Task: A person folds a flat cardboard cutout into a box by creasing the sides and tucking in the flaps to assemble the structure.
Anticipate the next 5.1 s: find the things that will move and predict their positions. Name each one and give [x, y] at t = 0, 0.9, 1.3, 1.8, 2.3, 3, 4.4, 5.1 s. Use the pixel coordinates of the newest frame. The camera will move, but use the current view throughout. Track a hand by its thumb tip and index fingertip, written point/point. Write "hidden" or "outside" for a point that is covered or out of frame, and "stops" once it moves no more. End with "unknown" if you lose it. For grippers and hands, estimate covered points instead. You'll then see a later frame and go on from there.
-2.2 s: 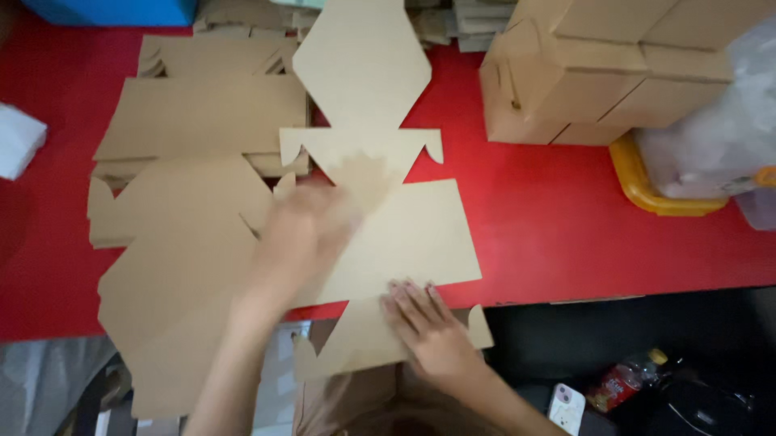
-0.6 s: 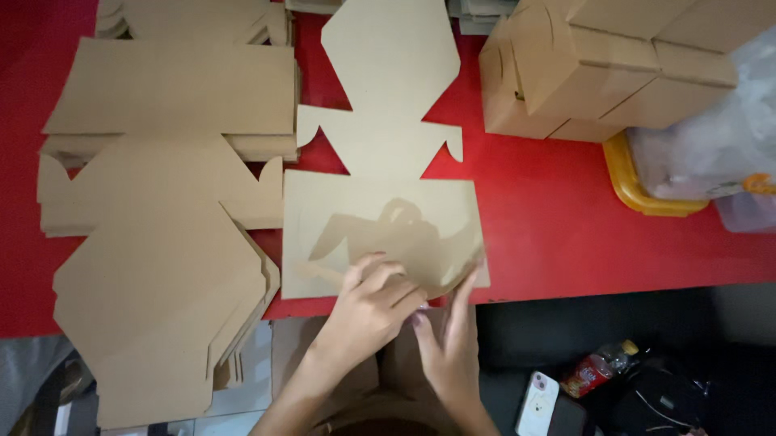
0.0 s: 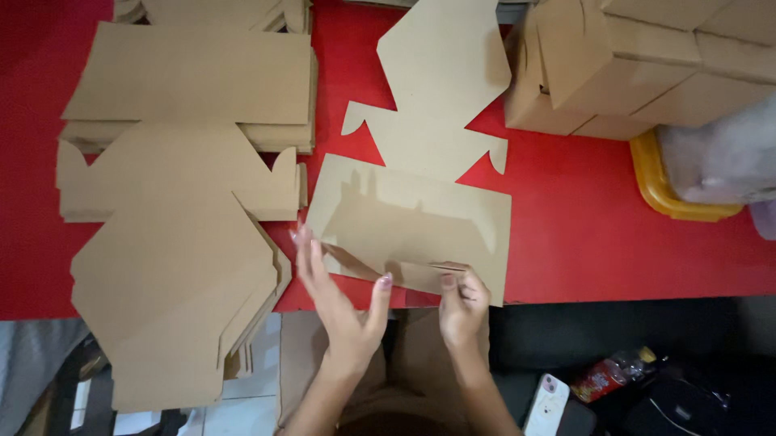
brown cardboard box cutout: [418, 182] [401, 170] [398, 180] [400, 182] [399, 179] [390, 179] [408, 189] [405, 184]
left hand: [386, 269]/[319, 235] [432, 277]/[409, 221] [417, 303]/[413, 250] [350, 237]/[394, 249] [411, 352]/[456, 303] [454, 323]/[461, 290] [430, 273]/[406, 188] [432, 270]/[430, 219]
right hand: [444, 270]/[440, 269] [493, 247]/[479, 225] [503, 246]/[521, 233] [488, 243]/[506, 235] [492, 226]/[513, 229] [420, 213]/[416, 162] [414, 202]/[413, 167] [431, 154]/[451, 116]

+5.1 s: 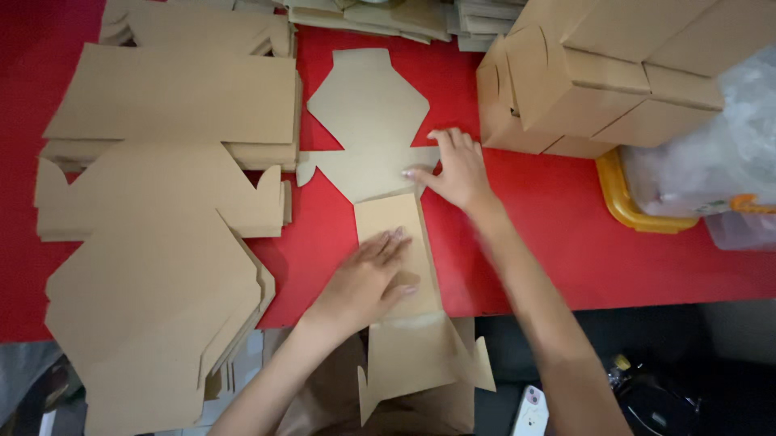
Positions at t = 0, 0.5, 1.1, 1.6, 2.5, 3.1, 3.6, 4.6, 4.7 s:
brown cardboard box cutout: [387, 203] [386, 216] [379, 226] [375, 222] [398, 240] [462, 237] [404, 236] [387, 241] [387, 240]
left hand: [413, 287]/[411, 237] [414, 232]/[396, 195] [426, 246]/[407, 187] [431, 263]/[384, 177] [332, 196]/[338, 218] [321, 185]/[345, 180] [383, 158]/[387, 144] [362, 157]/[361, 183] [368, 151]/[360, 143]
right hand: [411, 175]/[429, 139] [410, 188]/[427, 159] [408, 184]/[429, 165] [425, 149]/[405, 163] [427, 181]/[429, 169] [518, 151]/[506, 153] [431, 161]/[448, 141] [399, 174]/[404, 158] [405, 168]/[409, 152]

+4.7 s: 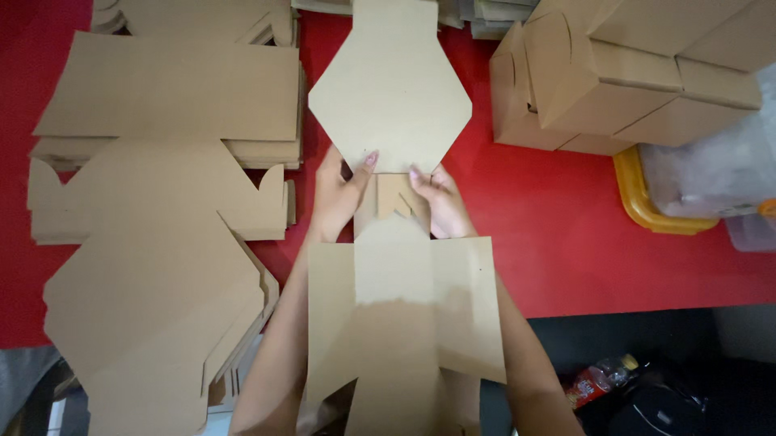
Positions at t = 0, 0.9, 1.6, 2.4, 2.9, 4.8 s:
brown cardboard box cutout: [393, 245] [402, 258] [399, 268] [402, 281] [405, 293] [374, 217]
left hand: [375, 153]/[366, 144] [389, 150]/[377, 102] [371, 118]/[367, 131] [359, 85]/[368, 108] [352, 74]/[384, 78] [297, 232]/[267, 181]
right hand: [412, 169]/[417, 152] [463, 117]/[453, 89] [413, 115]/[404, 123] [411, 87]/[425, 53] [425, 95]/[433, 88] unknown

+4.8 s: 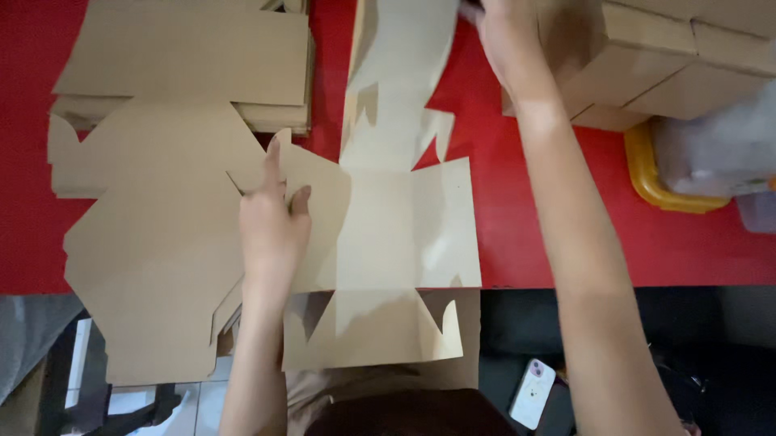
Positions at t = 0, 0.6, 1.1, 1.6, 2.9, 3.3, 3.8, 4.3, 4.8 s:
brown cardboard box cutout: [378, 182] [389, 187] [412, 162] [428, 175] [448, 148] [449, 144] [449, 138] [451, 128] [445, 125]
left hand: [303, 194]/[275, 142] [322, 203]/[304, 156] [357, 225]/[365, 222] [428, 233]/[414, 230] [463, 203]/[463, 208] [472, 200]/[470, 204] [469, 201]/[470, 206] [446, 170]/[449, 177] [448, 170]/[449, 177]

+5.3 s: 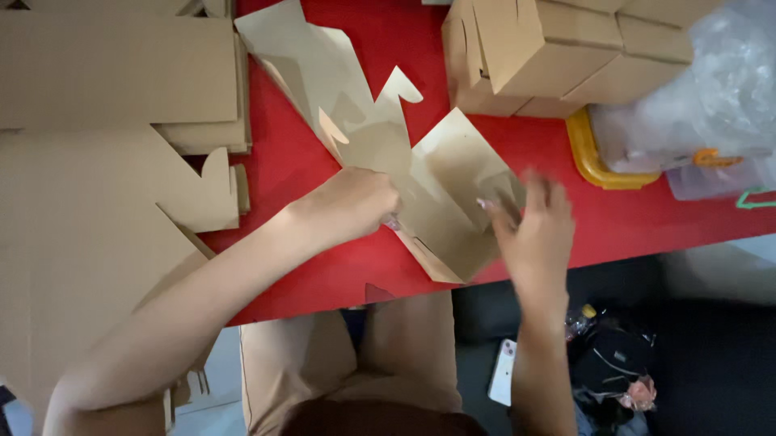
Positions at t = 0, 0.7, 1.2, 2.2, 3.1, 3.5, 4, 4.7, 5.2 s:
brown cardboard box cutout: [394, 160] [381, 176] [376, 177] [351, 177] [385, 181] [382, 169] [381, 159] [385, 162] [382, 155]
left hand: [385, 226]/[380, 224] [449, 197]/[443, 206] [426, 217]/[424, 220] [419, 181]/[391, 188] [419, 206]/[418, 231] [438, 195]/[429, 218] [436, 192]/[431, 211] [438, 193]/[433, 208] [439, 187]/[443, 208]
right hand: [492, 201]/[524, 181] [527, 274]/[522, 270] [517, 264]/[517, 258] [452, 248]/[450, 225] [475, 240]/[473, 223] [461, 236]/[459, 219] [464, 223]/[467, 208] [459, 227]/[463, 212] [466, 209]/[466, 190]

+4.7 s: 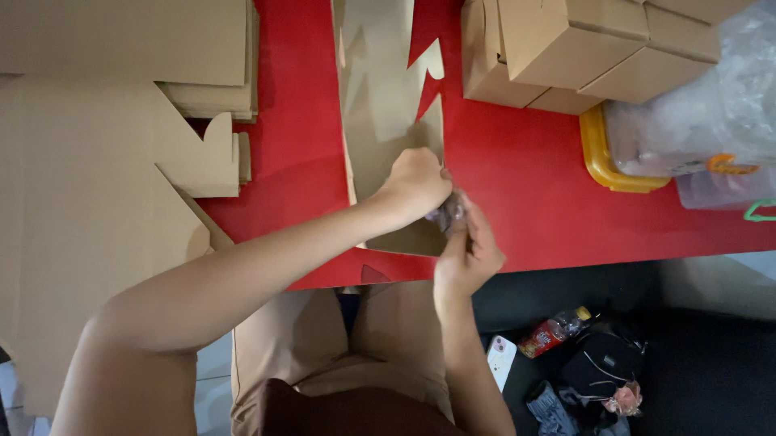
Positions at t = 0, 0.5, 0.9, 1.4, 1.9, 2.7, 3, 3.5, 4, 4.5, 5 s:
brown cardboard box cutout: [394, 139] [392, 132] [391, 130] [349, 118] [331, 148] [432, 224] [431, 209] [419, 199] [424, 203] [418, 204] [413, 172]
left hand: [445, 176]/[439, 192] [447, 170]/[449, 192] [463, 197]/[443, 211] [382, 256]/[374, 236] [365, 312]/[364, 300] [327, 223]/[319, 224] [325, 202]/[313, 211] [329, 201]/[319, 210] [335, 204]/[324, 201] [331, 196]/[314, 199] [328, 195]/[322, 208]
right hand: [465, 212]/[469, 196] [473, 193]/[476, 173] [476, 194]/[481, 167] [444, 136]/[440, 119] [422, 87]/[419, 13] [489, 307]/[517, 277] [475, 264]/[481, 234] [393, 213]/[387, 222] [370, 214]/[376, 224] [372, 206]/[355, 206] [390, 193]/[359, 203]

